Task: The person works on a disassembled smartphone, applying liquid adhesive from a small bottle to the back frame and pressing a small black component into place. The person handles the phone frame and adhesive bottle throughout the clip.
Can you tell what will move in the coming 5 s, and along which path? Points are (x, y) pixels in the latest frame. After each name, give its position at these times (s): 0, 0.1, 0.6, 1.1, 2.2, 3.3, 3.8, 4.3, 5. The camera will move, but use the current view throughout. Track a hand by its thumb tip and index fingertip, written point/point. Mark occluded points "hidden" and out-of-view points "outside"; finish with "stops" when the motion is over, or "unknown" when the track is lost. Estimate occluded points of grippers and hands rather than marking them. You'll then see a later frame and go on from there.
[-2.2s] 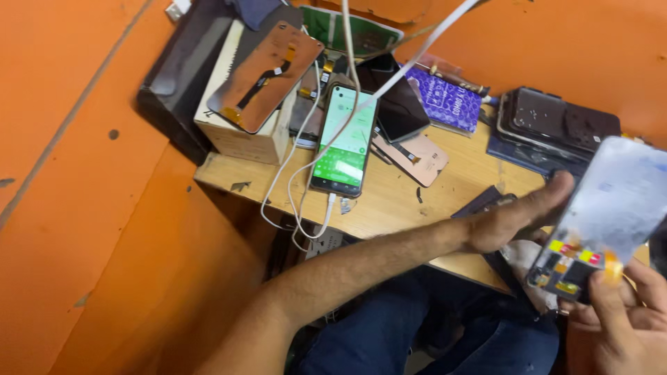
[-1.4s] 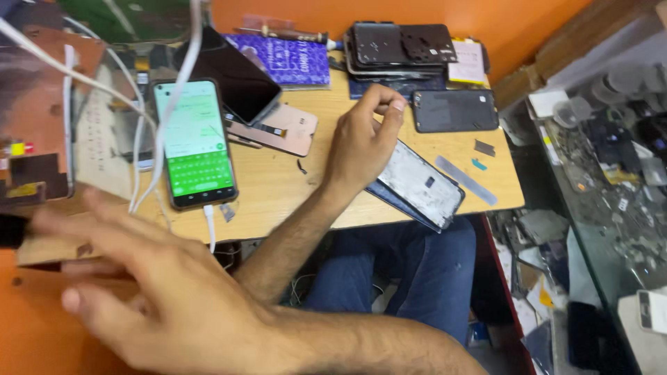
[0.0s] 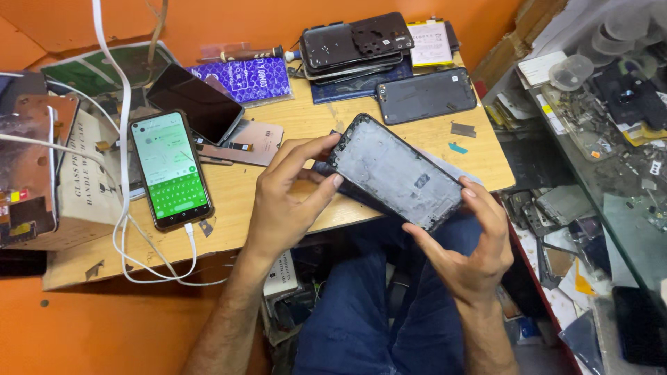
phone frame with silver inner plate: (397, 173) (396, 175) (352, 197) (339, 173) (335, 168) (295, 165) (320, 169) (308, 171) (316, 184)
left hand: (338, 181)/(334, 138) (333, 186)/(327, 143) (324, 233)/(307, 126) (318, 191)/(341, 114) (324, 188)/(332, 114) (306, 197)/(315, 132) (326, 195)/(334, 117) (317, 196)/(329, 120) (296, 233)/(302, 134)
right hand: (406, 226)/(470, 195) (402, 229)/(472, 196) (381, 261)/(446, 208) (388, 232)/(388, 210) (512, 275)/(522, 274) outside unknown

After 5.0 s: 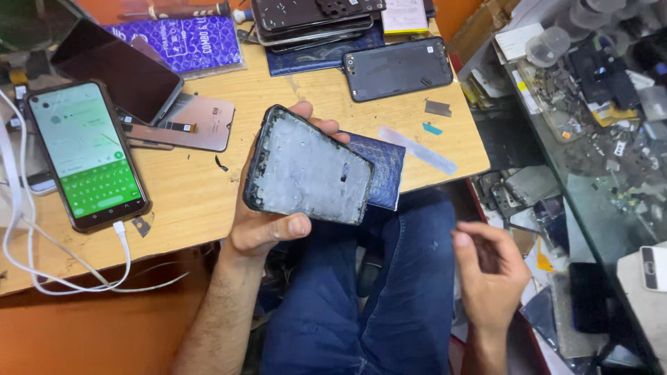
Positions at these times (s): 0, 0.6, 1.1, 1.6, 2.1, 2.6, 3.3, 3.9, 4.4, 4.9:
phone frame with silver inner plate: (308, 169) (322, 185) (287, 166) (296, 171) (402, 276) (424, 255) (402, 239) (418, 256) (440, 291) (560, 370)
left hand: (306, 223)/(301, 110) (305, 243)/(305, 133) (289, 225)/(283, 116) (291, 222)/(266, 119) (426, 288)/(343, 284) (401, 237)/(406, 200) (428, 160)/(424, 151) (442, 179)/(451, 161) (474, 217)/(483, 197) (501, 233)/(496, 231)
right hand: (462, 235)/(466, 226) (370, 157)/(375, 156) (436, 187)/(439, 182) (461, 315)/(468, 315) (480, 247)/(369, 212) (512, 222)/(422, 194) (470, 198)/(379, 197) (490, 216)/(397, 214) (510, 260)/(417, 250) outside/(566, 295)

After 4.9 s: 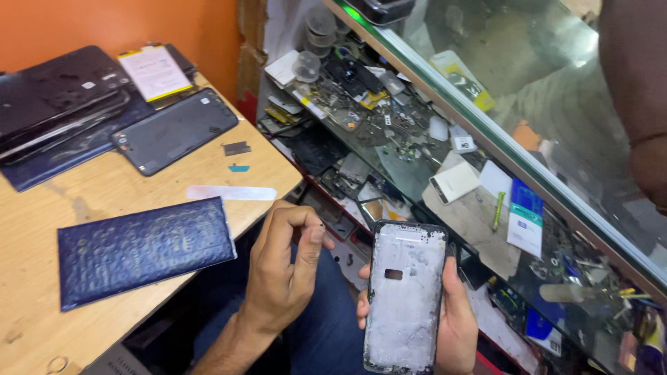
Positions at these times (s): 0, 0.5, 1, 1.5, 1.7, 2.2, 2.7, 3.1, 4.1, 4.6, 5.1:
phone frame with silver inner plate: (404, 298) (401, 306) (358, 290) (349, 295) (361, 286) (419, 299) (372, 299) (329, 309) (334, 322) (337, 315) (341, 317)
left hand: (320, 227)/(317, 227) (406, 298)/(408, 292) (322, 240)/(312, 218) (328, 235)/(326, 222) (339, 235)/(336, 222) (394, 286)/(396, 283) (331, 244)/(326, 225) (282, 266)/(282, 257) (284, 272)/(275, 260) (281, 262)/(276, 250) (290, 264)/(284, 251)
right hand: (455, 260)/(385, 243) (450, 267)/(378, 254) (402, 252)/(337, 247) (387, 258)/(325, 267) (397, 252)/(337, 258) (468, 269)/(398, 252) (412, 254)/(346, 259) (363, 262)/(302, 288) (358, 265)/(298, 296) (364, 262)/(304, 303) (367, 262)/(305, 299)

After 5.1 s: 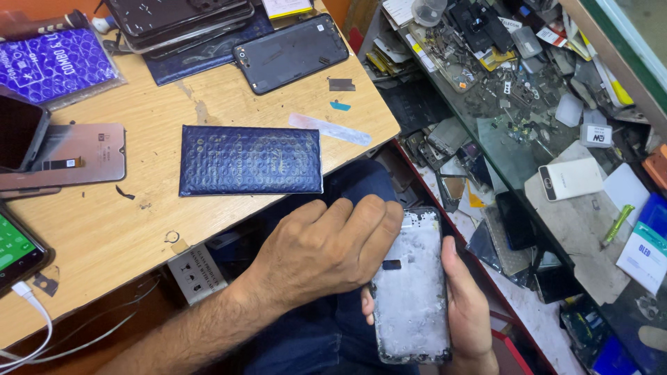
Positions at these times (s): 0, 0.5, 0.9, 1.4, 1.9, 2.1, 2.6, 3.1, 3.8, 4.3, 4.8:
phone frame with silver inner plate: (410, 285) (407, 284) (411, 267) (402, 241) (404, 236) (392, 257) (392, 264) (399, 274) (448, 286) (424, 239) (311, 170)
left hand: (376, 217)/(373, 202) (373, 229)/(367, 225) (404, 275)/(395, 267) outside/(528, 362) (447, 283)/(459, 265) (394, 216)/(400, 194) (385, 210)/(392, 190) (392, 204)/(386, 193) (450, 292)/(452, 280) (382, 289)/(385, 262) (246, 195)/(244, 167)
right hand: (453, 239)/(376, 256) (453, 243)/(379, 253) (458, 235)/(402, 227) (447, 206)/(385, 197) (449, 221)/(392, 214) (438, 227)/(378, 222) (433, 228)/(368, 237) (440, 231)/(373, 239) (517, 250)/(431, 224) (484, 215)/(427, 181) (368, 169)/(361, 135)

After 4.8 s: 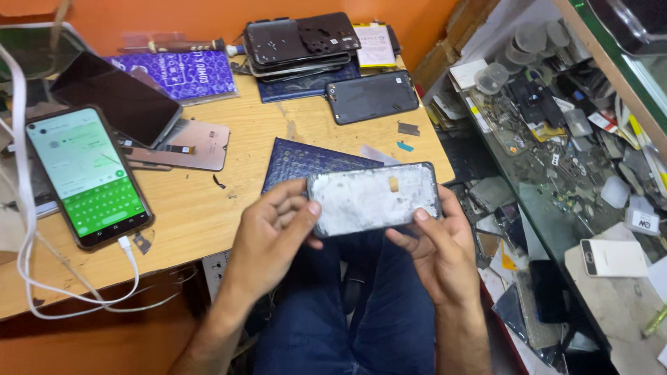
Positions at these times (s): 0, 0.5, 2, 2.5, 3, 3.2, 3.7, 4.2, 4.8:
phone frame with silver inner plate: (373, 199) (329, 184) (316, 190) (322, 185) (328, 179) (322, 176) (315, 175) stops
small needle-tip adhesive bottle: outside outside outside outside (567, 303) (450, 236) (358, 182) (354, 178) (354, 175)
dark blue bubble-wrap pouch: (323, 172) (323, 172) (331, 206) (332, 193) stops
left hand: (318, 208)/(317, 185) (313, 218)/(267, 154) (296, 220)/(280, 165) unknown
right hand: (426, 208)/(422, 178) (355, 209)/(387, 162) (395, 234)/(393, 205) outside (531, 255)/(568, 253) (423, 233)/(455, 210) (341, 179)/(324, 157) (339, 172)/(319, 156) (339, 169)/(319, 152)

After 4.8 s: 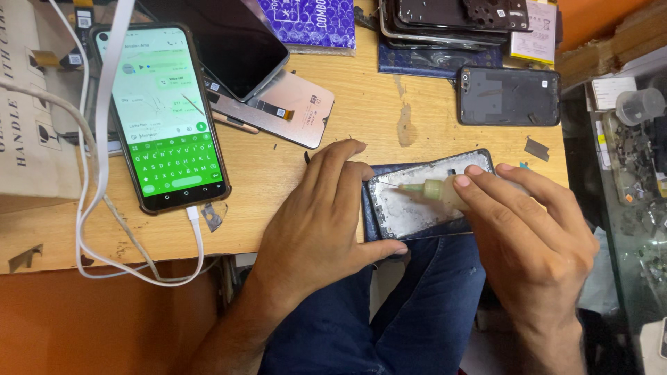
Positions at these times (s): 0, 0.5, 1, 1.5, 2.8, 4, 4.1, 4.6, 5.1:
small needle-tip adhesive bottle: (456, 193) (457, 193) (457, 186) (468, 185) (512, 182) (564, 178) (565, 176) (585, 175) (589, 173)
right hand: (471, 199)/(464, 177) (469, 193)/(459, 175) (471, 186)/(462, 168) (480, 187)/(474, 167) (513, 182)/(519, 164) (548, 182)/(560, 160) (550, 182)/(562, 161) (564, 181)/(580, 155) (573, 179)/(586, 157)

